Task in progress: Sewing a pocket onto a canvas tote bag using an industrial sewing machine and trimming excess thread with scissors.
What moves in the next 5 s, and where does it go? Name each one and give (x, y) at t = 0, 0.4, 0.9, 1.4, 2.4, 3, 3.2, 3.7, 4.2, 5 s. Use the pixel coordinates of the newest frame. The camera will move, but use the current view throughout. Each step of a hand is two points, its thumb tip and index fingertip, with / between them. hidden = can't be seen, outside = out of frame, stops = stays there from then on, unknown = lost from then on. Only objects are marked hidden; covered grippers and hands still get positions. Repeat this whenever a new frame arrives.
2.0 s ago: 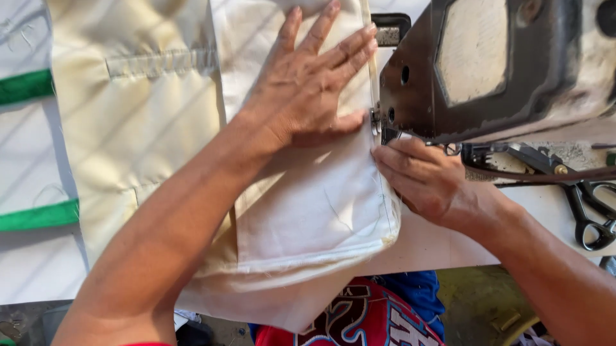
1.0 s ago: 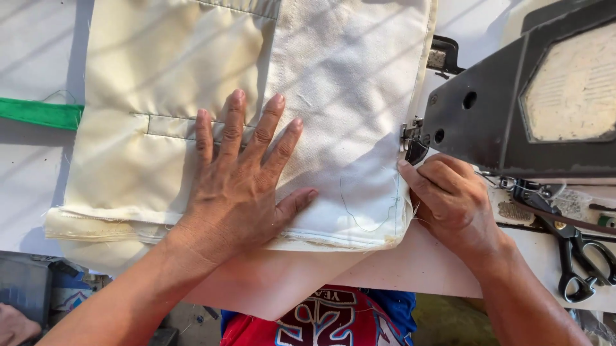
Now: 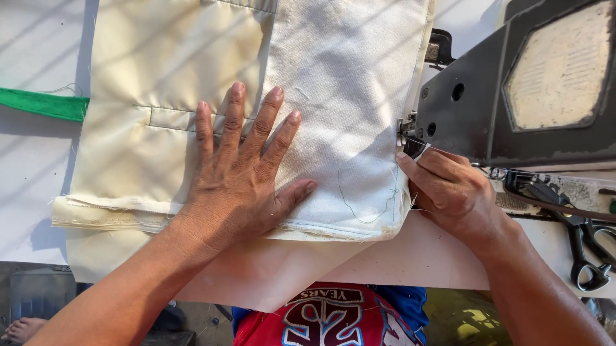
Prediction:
cream and white canvas tote bag with green handles: (267, 65) (282, 50) (309, 37) (314, 11) (315, 16) (309, 23) (310, 22) (305, 24) stops
left hand: (314, 186)/(296, 112) (312, 171)/(307, 96) (368, 199)/(346, 208) (342, 199)/(325, 202) (252, 133)/(249, 134) (341, 222)/(342, 221) (342, 222)/(336, 221) (338, 237)/(321, 242) (350, 226)/(344, 216) (347, 224)/(341, 223)
right hand: (409, 172)/(401, 157) (403, 169)/(400, 156) (398, 187)/(399, 175) (202, 245)/(193, 230) (333, 213)/(336, 211) (371, 201)/(360, 196) (373, 201)/(361, 195) (360, 219)/(352, 213) (356, 227)/(350, 219) (351, 227)/(351, 219)

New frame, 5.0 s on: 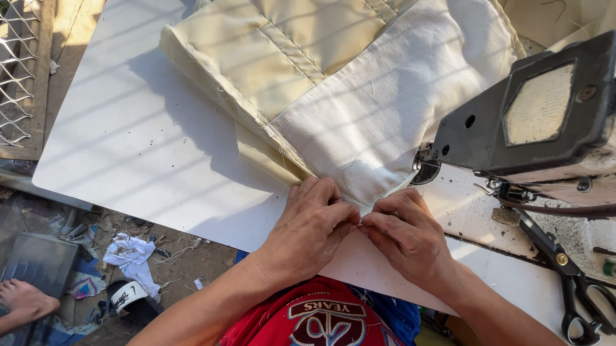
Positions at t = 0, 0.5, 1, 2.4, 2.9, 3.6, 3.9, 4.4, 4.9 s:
cream and white canvas tote bag with green handles: (356, 56) (351, 58) (350, 62) (352, 59) (351, 61) (348, 61) (347, 63) (343, 69) (321, 86)
left hand: (359, 222)/(354, 221) (349, 218)/(345, 221) (352, 220)/(354, 219) (359, 225)/(359, 217) (355, 223)/(355, 223) (356, 224)/(351, 219) (343, 215)/(348, 218) (350, 172)/(350, 182) (394, 203)/(386, 203)
right hand: (362, 225)/(364, 218) (361, 215)/(365, 214) (363, 223)/(355, 216) (368, 230)/(361, 223) (365, 228)/(365, 224) (364, 225)/(358, 218) (364, 224)/(360, 213) (386, 223)/(387, 218) (387, 245)/(385, 241)

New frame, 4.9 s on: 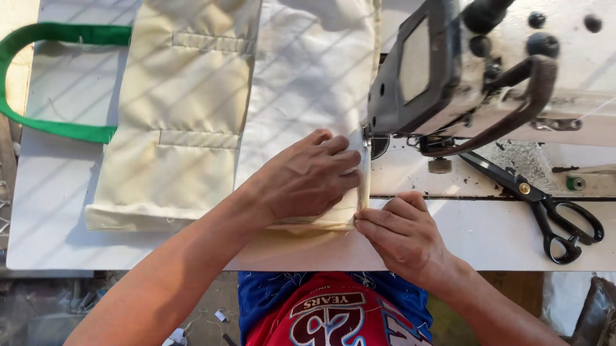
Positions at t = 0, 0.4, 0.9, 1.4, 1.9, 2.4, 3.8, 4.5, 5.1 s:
cream and white canvas tote bag with green handles: (248, 94) (252, 92) (250, 99) (246, 114) (250, 91) (247, 90) (247, 95) (245, 82) (247, 81)
left hand: (350, 181)/(344, 184) (352, 189)/(363, 185) (356, 186)/(366, 179) (351, 193)/(364, 184) (356, 172)/(363, 169) (356, 180)/(361, 176) (352, 186)/(361, 183) (347, 168)/(360, 166) (349, 167)/(368, 167)
right hand: (357, 222)/(353, 220) (360, 225)/(354, 219) (369, 228)/(362, 224) (382, 229)/(369, 219) (374, 212)/(364, 202) (367, 213)/(362, 205) (372, 218)/(359, 209) (374, 196)/(362, 187) (373, 191)/(363, 188)

